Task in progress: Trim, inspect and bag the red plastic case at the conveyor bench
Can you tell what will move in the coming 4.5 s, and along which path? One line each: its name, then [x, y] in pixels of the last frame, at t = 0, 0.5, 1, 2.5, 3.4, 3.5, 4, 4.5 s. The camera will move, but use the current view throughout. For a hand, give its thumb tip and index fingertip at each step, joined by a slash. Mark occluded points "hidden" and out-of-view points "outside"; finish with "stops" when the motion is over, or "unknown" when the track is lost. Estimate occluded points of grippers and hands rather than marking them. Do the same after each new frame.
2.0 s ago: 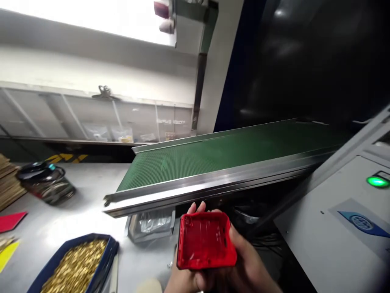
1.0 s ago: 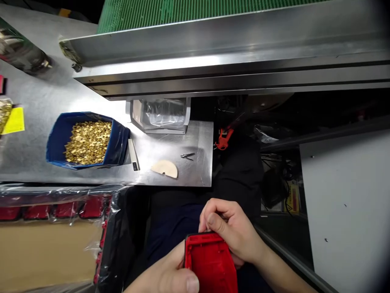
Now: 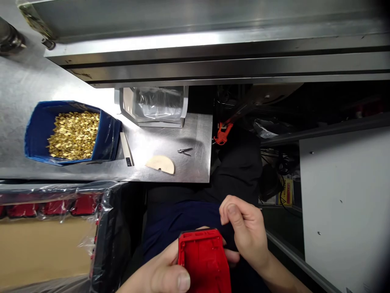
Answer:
red plastic case with black trim: [205, 264] [200, 263] [201, 268] [211, 278] [213, 281] [214, 280] [214, 276] [212, 273]
small metal nail clipper: [185, 151] [185, 151] [193, 158] [210, 242] [203, 241] [203, 240] [205, 238] [201, 238]
left hand: [187, 284]/[223, 245] [180, 279]/[218, 234] [180, 271]/[212, 228] [207, 270]/[229, 249] [217, 269]/[235, 260] [216, 264]/[233, 256] [210, 259]/[231, 247] [208, 259]/[231, 247]
right hand: [224, 205]/[222, 227] [205, 169]/[203, 167] [193, 160]/[192, 159] [219, 247]/[210, 241] [223, 257]/[206, 230] [220, 253]/[205, 230] [220, 248]/[208, 236] [218, 251]/[205, 235]

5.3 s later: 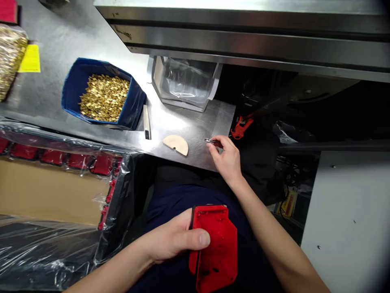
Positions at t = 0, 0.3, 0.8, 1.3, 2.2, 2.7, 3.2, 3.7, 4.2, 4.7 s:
red plastic case with black trim: [214, 247] [205, 229] [212, 233] [210, 246] [199, 247] [178, 204] [194, 209] [211, 222] [211, 214] [207, 213]
small metal nail clipper: [213, 142] [214, 138] [220, 207] [205, 213] [207, 187] [200, 129] [202, 126] stops
left hand: [210, 241]/[228, 212] [197, 249]/[209, 195] [205, 226]/[217, 201] [202, 230]/[215, 237] [183, 226]/[214, 223] [185, 201]/[183, 176] [208, 208]/[197, 184] [203, 250]/[209, 178] [200, 238]/[206, 172] [194, 181]/[207, 180]
right hand: [209, 144]/[210, 140] [211, 142]/[211, 142] [225, 215]/[222, 207] [215, 219]/[209, 213] [211, 190]/[210, 185] [196, 131]/[201, 128] [210, 181]/[204, 182] [217, 256]/[212, 240] [218, 246]/[211, 235] [225, 237]/[221, 240]

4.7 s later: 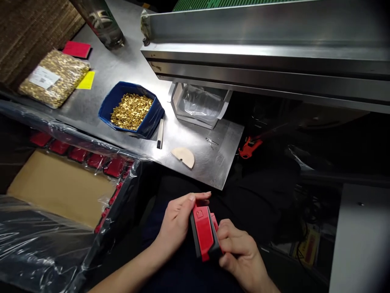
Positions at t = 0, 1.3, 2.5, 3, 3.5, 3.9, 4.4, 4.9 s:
red plastic case with black trim: [205, 231] [215, 226] [209, 217] [212, 215] [183, 216] [164, 217] [170, 215] [173, 215]
beige half-round pad: [183, 156] [183, 156] [183, 156] [183, 156] [183, 156] [183, 156] [187, 190] [178, 219]
left hand: [196, 194]/[210, 195] [215, 201]/[226, 206] [206, 197]/[215, 189] [214, 238]/[211, 184] [178, 194]/[194, 180] [154, 194]/[170, 187] [164, 193]/[177, 188] [170, 191]/[181, 195]
right hand: [221, 263]/[217, 268] [222, 223]/[218, 239] [214, 212]/[204, 211] [221, 198]/[211, 204] unknown

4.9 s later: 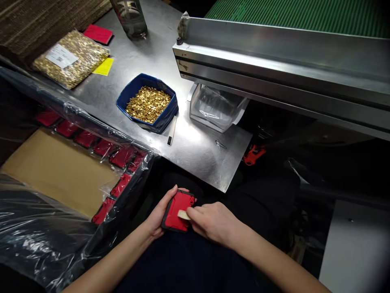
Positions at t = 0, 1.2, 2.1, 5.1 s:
red plastic case with black trim: [179, 211] [177, 210] [176, 212] [191, 203]
beige half-round pad: [184, 215] [186, 209] [186, 210] [192, 142]
left hand: [177, 187]/[187, 192] [179, 185]/[188, 192] [179, 187]/[188, 193] [198, 200]/[192, 179]

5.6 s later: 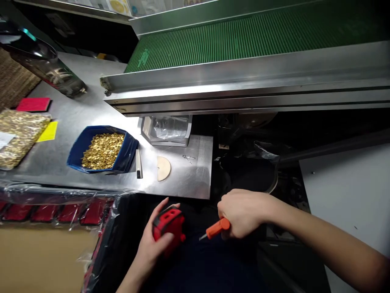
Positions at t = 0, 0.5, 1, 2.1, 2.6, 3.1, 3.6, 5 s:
red plastic case with black trim: [170, 230] [165, 225] [191, 187] [182, 183] stops
orange air blow gun: [219, 227] [232, 177] [222, 157] [222, 152] stops
small clear plastic bag: hidden hidden hidden hidden [180, 150] [207, 179] [222, 169] hidden
left hand: [171, 233]/[169, 200] [167, 217]/[170, 200] [190, 177]/[188, 174] [173, 126]/[169, 128] [169, 142]/[170, 154] unknown
right hand: [230, 225]/[240, 223] [233, 176]/[226, 171] [224, 152]/[218, 150] [247, 186]/[256, 174] [190, 172]/[190, 164] [207, 183]/[202, 187] [227, 176]/[224, 181] [191, 200]/[188, 206]

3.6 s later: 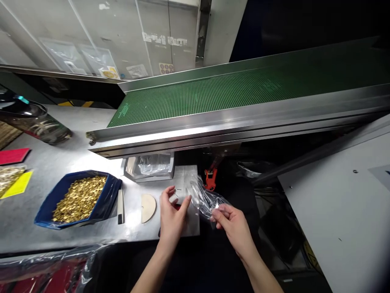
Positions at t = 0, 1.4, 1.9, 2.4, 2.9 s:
red plastic case with black trim: [169, 224] [169, 224] [196, 209] [195, 248] [202, 249]
small clear plastic bag: [207, 202] hidden [173, 245] [193, 226] [192, 220]
right hand: [212, 209]/[211, 214] [180, 243]/[178, 251] [203, 222]/[201, 216] [211, 260]/[209, 263] [204, 245]/[203, 247]

